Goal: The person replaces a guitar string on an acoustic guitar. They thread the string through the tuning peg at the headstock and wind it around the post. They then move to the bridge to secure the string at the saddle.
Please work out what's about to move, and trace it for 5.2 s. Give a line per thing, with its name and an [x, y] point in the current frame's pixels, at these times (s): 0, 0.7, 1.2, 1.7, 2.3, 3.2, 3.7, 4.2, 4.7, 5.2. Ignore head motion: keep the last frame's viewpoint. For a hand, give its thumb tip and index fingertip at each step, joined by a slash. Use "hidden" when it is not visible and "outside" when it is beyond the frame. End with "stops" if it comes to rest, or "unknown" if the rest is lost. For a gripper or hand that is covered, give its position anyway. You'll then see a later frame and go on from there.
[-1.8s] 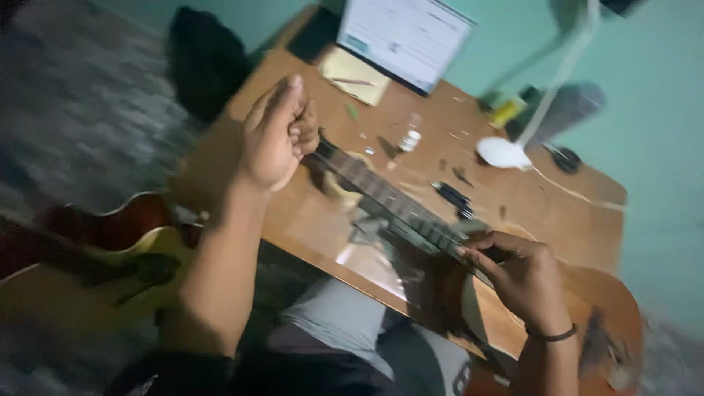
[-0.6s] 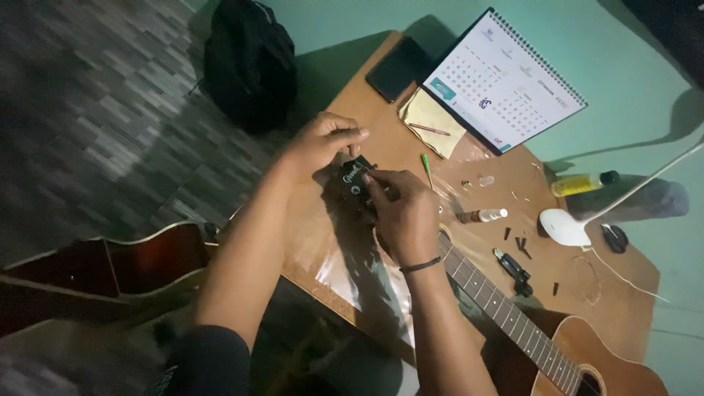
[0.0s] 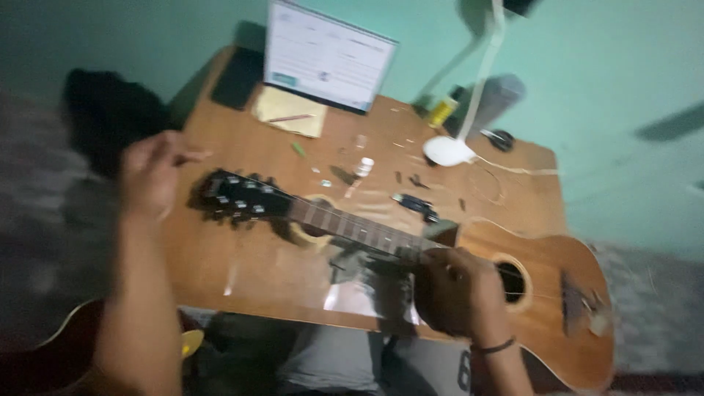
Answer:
thin metal guitar string: [380, 236] [455, 295] [557, 311] [557, 331] [424, 319] [227, 151] [221, 159] [230, 147] [230, 145] [235, 156]
left hand: [169, 138]/[195, 154] [255, 217]/[262, 257] [558, 322]/[521, 265] [551, 336]/[544, 299] [274, 191]/[277, 220] [222, 135]/[220, 137] [218, 137]/[215, 134] [225, 144]/[217, 130] [235, 160]/[230, 145] [235, 156]/[238, 148]
right hand: [428, 262]/[426, 258] [574, 312]/[570, 303] [596, 330]/[598, 324] [575, 338]/[577, 328] [451, 323]/[441, 317] [226, 161]/[224, 156] [224, 159]/[221, 156] [221, 142]/[229, 149] [225, 130]/[226, 134] [224, 166]/[230, 173]

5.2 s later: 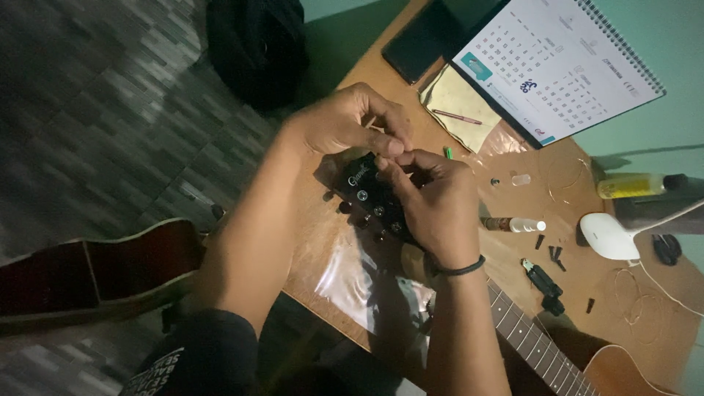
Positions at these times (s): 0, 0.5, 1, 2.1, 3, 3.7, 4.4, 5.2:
thin metal guitar string: [403, 156] [407, 158] [518, 274] [529, 261] [527, 265] [527, 264] [529, 262] [529, 269]
left hand: [405, 159]/[412, 149] [403, 146]/[400, 140] [397, 155]/[390, 152] [378, 176]/[371, 161] [368, 190]/[376, 161] [371, 191]/[377, 160] [368, 190]/[379, 158] [365, 190]/[383, 163]
right hand: [382, 161]/[383, 171] [399, 159]/[402, 150] [398, 168]/[406, 158] [394, 207]/[397, 194] [395, 192]/[401, 187] [394, 196]/[399, 190] stops

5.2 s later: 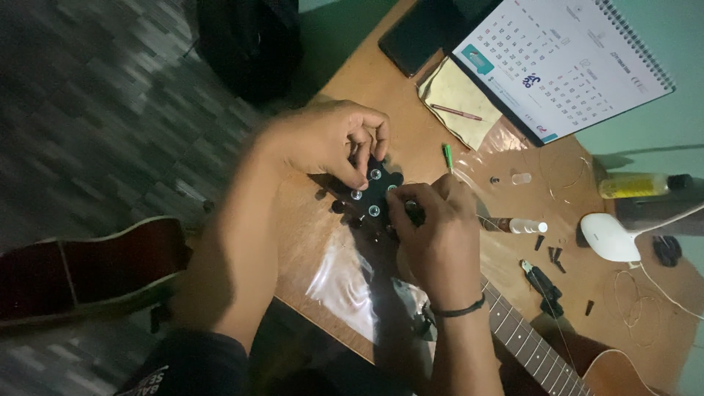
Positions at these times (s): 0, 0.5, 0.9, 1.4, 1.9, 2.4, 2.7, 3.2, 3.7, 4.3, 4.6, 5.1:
thin metal guitar string: [533, 277] [535, 277] [535, 277] [539, 277] [565, 309] [570, 321] [570, 321] [546, 292] [542, 294] [503, 313] [503, 328] [506, 335]
left hand: [360, 191]/[379, 163] [361, 186]/[379, 159] [360, 188]/[375, 161] [363, 186]/[379, 158] [370, 182]/[377, 169] [376, 177]/[380, 173] [369, 181]/[373, 173] [372, 177]/[380, 165] [370, 172]/[379, 163] [381, 148]/[385, 153] [388, 137]/[389, 142] [384, 176]/[385, 166]
right hand: [392, 197]/[398, 194] [391, 196]/[398, 195] [390, 199]/[397, 196] [385, 194]/[393, 193] [379, 195]/[389, 192] [375, 198]/[380, 189] [386, 187]/[392, 181] [381, 193]/[390, 190] [387, 184]/[392, 184] [389, 207]/[391, 208] [385, 199]/[384, 192] [387, 198]/[388, 195]

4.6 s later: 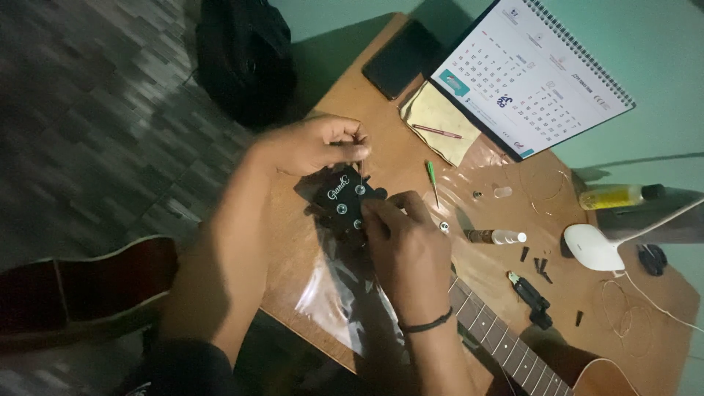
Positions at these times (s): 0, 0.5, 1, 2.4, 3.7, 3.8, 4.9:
thin metal guitar string: [484, 335] [487, 343] [502, 349] [496, 339] [478, 329] [477, 331] [505, 341]
left hand: [370, 156]/[372, 160] [367, 192]/[368, 183] [371, 159]/[358, 159] [366, 180]/[378, 157] [369, 175]/[365, 169] [366, 180]/[366, 171] [362, 179]/[368, 151]
right hand: [369, 213]/[368, 207] [370, 212]/[372, 209] [394, 244]/[395, 236] [391, 237]/[387, 236] [368, 214]/[366, 209] [366, 213]/[365, 211] [391, 233]/[395, 223]

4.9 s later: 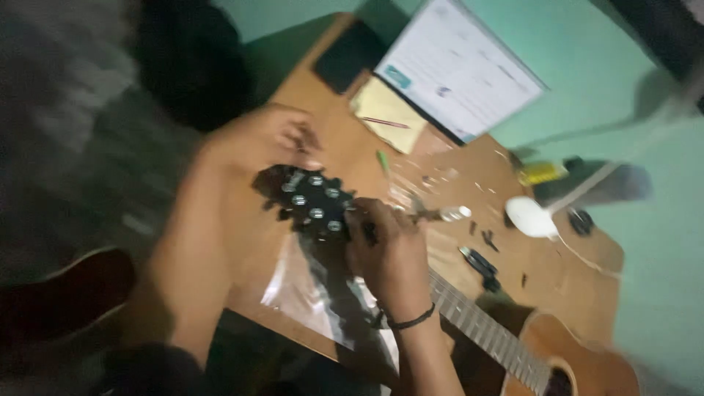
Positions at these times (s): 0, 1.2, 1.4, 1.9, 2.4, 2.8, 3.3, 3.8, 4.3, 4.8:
thin metal guitar string: [456, 303] [504, 339] [529, 357] [504, 342] [491, 331] [467, 318] [466, 312] [468, 318] [493, 334] [508, 345]
small black bridge pin: [524, 280] [524, 280] [524, 280] [524, 280] [524, 280] [524, 280] [579, 355] outside outside outside
left hand: [318, 170]/[322, 144] [476, 325]/[473, 320] outside outside outside outside/[540, 393] outside/[556, 395] outside outside outside
right hand: [348, 218]/[351, 208] outside outside outside outside [549, 294]/[550, 288] [530, 272]/[529, 267] outside outside outside

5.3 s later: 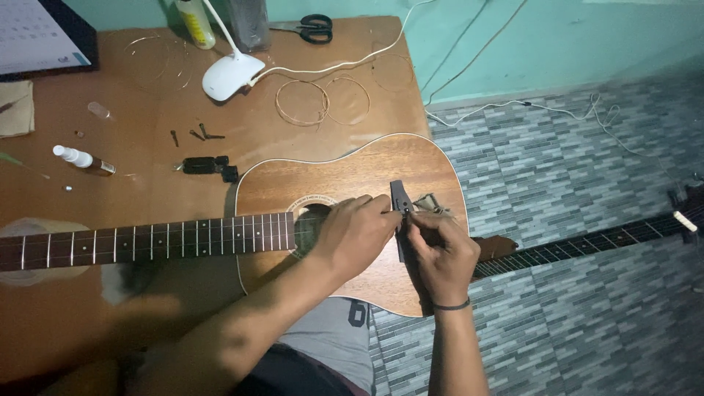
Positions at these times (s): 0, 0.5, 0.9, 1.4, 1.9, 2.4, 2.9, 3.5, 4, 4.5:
thin metal guitar string: [181, 240] [181, 239] [182, 238] [177, 240] [174, 238] [136, 248] [132, 245] [106, 255] [62, 263] [29, 263]
grey metal capo: [429, 206] [429, 206] [420, 211] [407, 218] [440, 208] hidden hidden hidden hidden hidden
left hand: [391, 220]/[382, 229] [392, 217]/[382, 223] [390, 217]/[379, 223] [382, 222]/[376, 226] [356, 224]/[350, 231] [270, 246]/[268, 242] [99, 255]/[98, 251] outside outside outside
right hand: [409, 219]/[412, 214] [415, 221]/[410, 212] [422, 212]/[424, 206] [411, 218]/[415, 215] [444, 207]/[445, 202] [353, 236]/[358, 225] [170, 251]/[167, 245] [3, 259]/[3, 257] outside outside

